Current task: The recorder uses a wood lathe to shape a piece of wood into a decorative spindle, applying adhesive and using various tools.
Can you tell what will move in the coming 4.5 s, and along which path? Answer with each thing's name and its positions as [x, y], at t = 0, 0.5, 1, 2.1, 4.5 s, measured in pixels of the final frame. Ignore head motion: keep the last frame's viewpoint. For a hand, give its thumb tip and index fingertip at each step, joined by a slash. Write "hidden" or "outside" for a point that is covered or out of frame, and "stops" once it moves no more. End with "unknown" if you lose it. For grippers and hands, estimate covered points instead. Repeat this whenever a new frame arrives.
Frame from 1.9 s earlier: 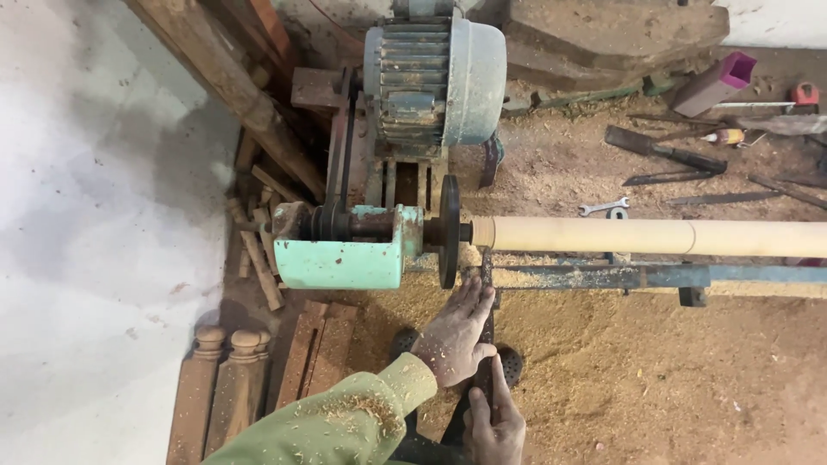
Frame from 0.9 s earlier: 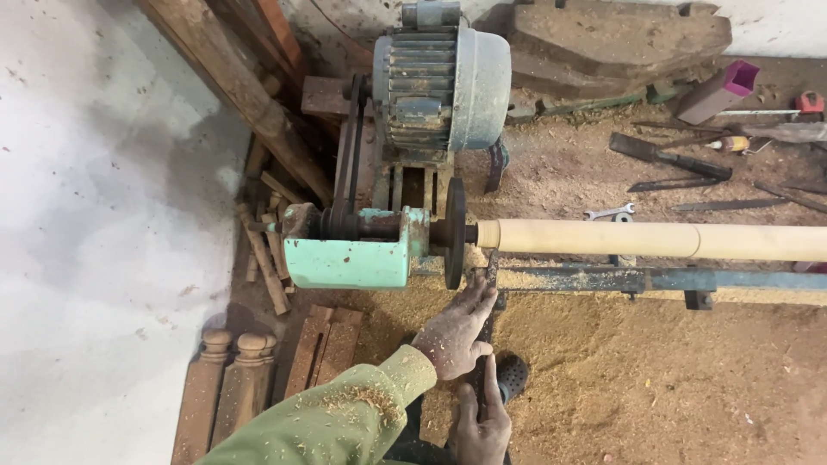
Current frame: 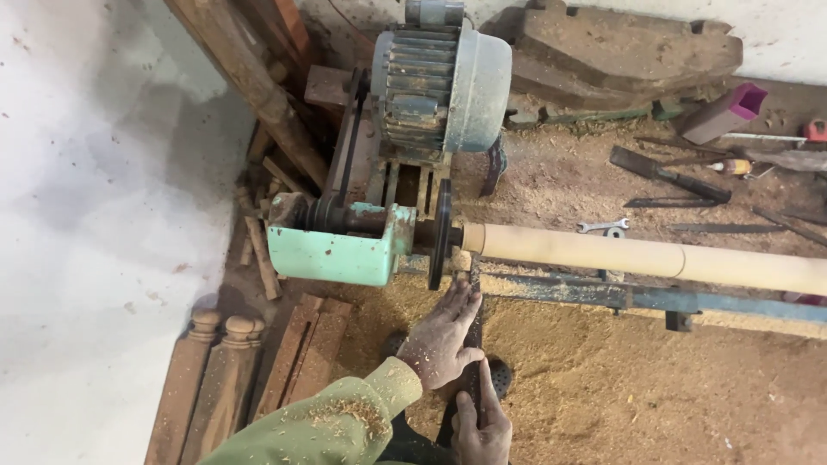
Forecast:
long dark steel turning chisel: [473, 344] [491, 347] [505, 346] [467, 348] hidden
left hand: [481, 353]/[473, 290] [502, 352]/[475, 293] [514, 344]/[476, 288] [475, 356]/[472, 291] outside
right hand: [461, 398]/[481, 365] [495, 398]/[504, 359] [513, 388]/[514, 349] [451, 399]/[475, 367] unknown

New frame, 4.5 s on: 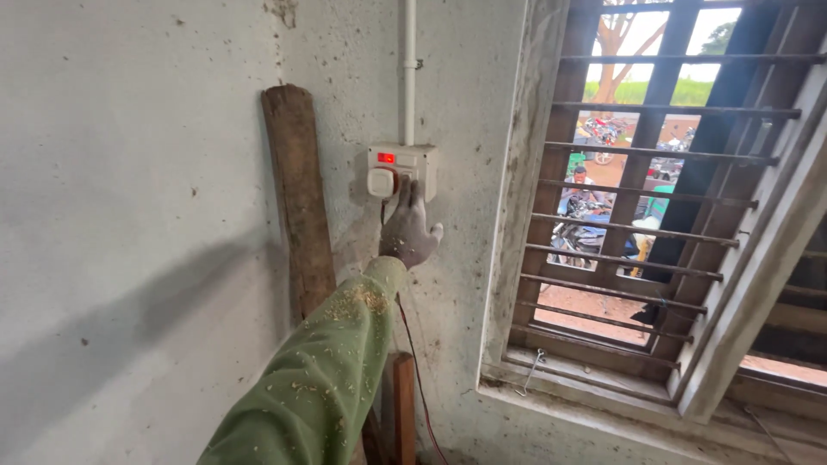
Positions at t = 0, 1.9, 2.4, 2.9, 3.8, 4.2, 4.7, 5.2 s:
left hand: [436, 224]/[408, 177] outside outside outside unknown

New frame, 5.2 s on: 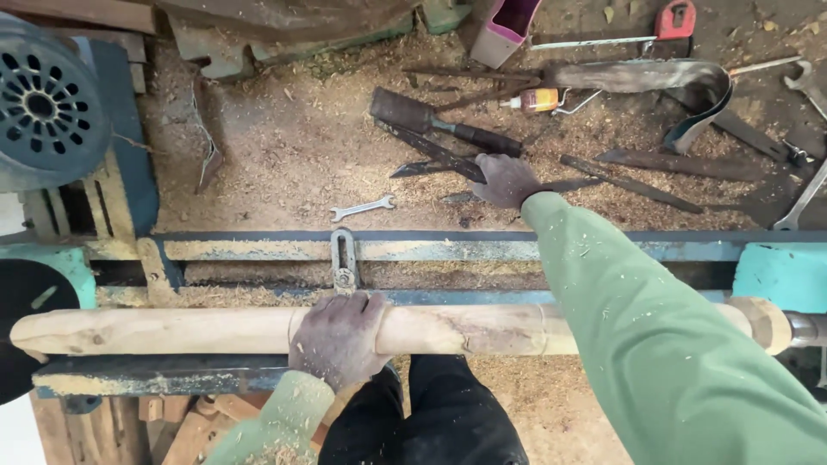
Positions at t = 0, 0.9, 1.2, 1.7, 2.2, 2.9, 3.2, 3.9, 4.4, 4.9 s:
long dark steel turning chisel: [446, 158] [464, 173] stops
long turned wooden spindle: [401, 329] [395, 340] [404, 341] [438, 351] [451, 349] [444, 351] [430, 348] [405, 337] [407, 341] [405, 345]
left hand: [388, 348]/[379, 305] [394, 374]/[391, 327] [487, 376]/[450, 324] [486, 361]/[463, 316] [456, 331]/[455, 304] [440, 369]/[431, 323] [413, 363]/[398, 317] [402, 351]/[398, 307] [405, 355]/[400, 307] [406, 363]/[397, 312]
right hand: [473, 185]/[480, 166] [512, 356]/[521, 300] [520, 345]/[530, 318] [526, 351]/[537, 319] [529, 354]/[538, 311] [528, 348]/[538, 320] [525, 356]/[536, 319] [519, 347]/[529, 304] [522, 353]/[530, 306] [520, 352]/[528, 312]

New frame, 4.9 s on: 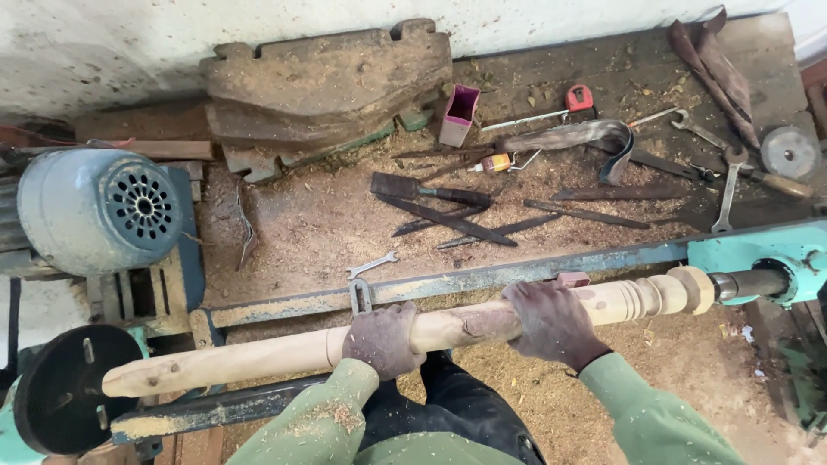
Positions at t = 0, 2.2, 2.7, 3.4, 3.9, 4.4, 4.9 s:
long turned wooden spindle: [416, 332] hidden hidden [399, 328] stops
pink rectangular plastic container: [459, 116] [446, 149] [408, 206] [388, 228] [403, 245] [384, 263] [392, 273]
right hand: [510, 334]/[508, 298] [480, 174]/[479, 165] unknown

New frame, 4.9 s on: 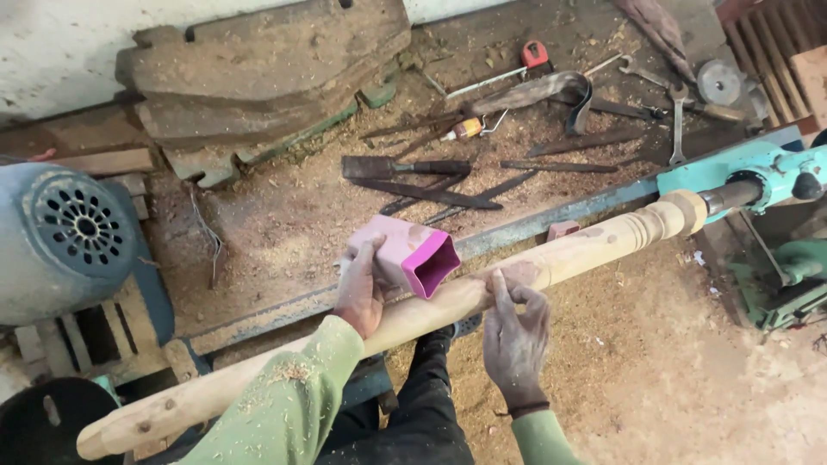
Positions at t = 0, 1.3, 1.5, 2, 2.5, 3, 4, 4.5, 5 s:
pink rectangular plastic container: [406, 254] [460, 259] stops
left hand: [376, 238]/[375, 238] [439, 232]/[459, 236] [438, 231]/[436, 236] [438, 231]/[438, 235] [440, 232]/[429, 236] [439, 232]/[432, 237] [436, 232]/[431, 237] [435, 234]/[453, 235] [437, 231]/[431, 234]
right hand: [493, 308]/[498, 276] [497, 335]/[497, 283] stops

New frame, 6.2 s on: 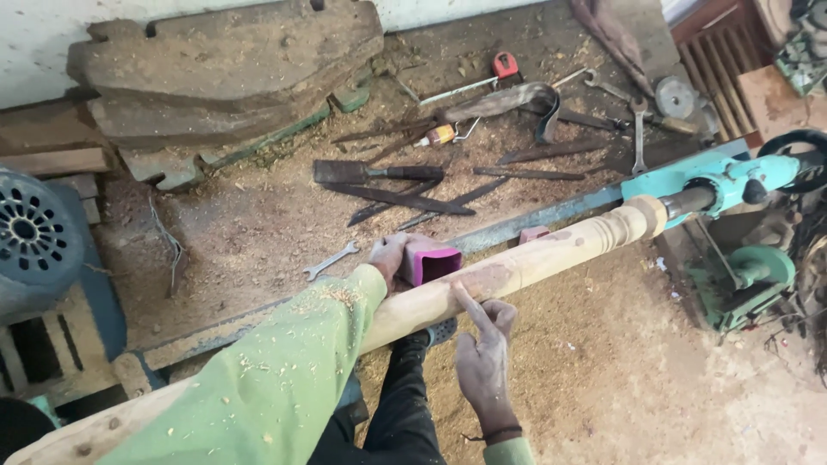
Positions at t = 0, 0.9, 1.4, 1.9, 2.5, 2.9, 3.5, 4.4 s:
right hand: [466, 340]/[459, 287] [461, 336]/[459, 284] [466, 337]/[460, 287] [469, 325]/[463, 279] [469, 339]/[469, 283] [458, 368]/[458, 318] [473, 344]/[477, 290] [468, 336]/[464, 283]

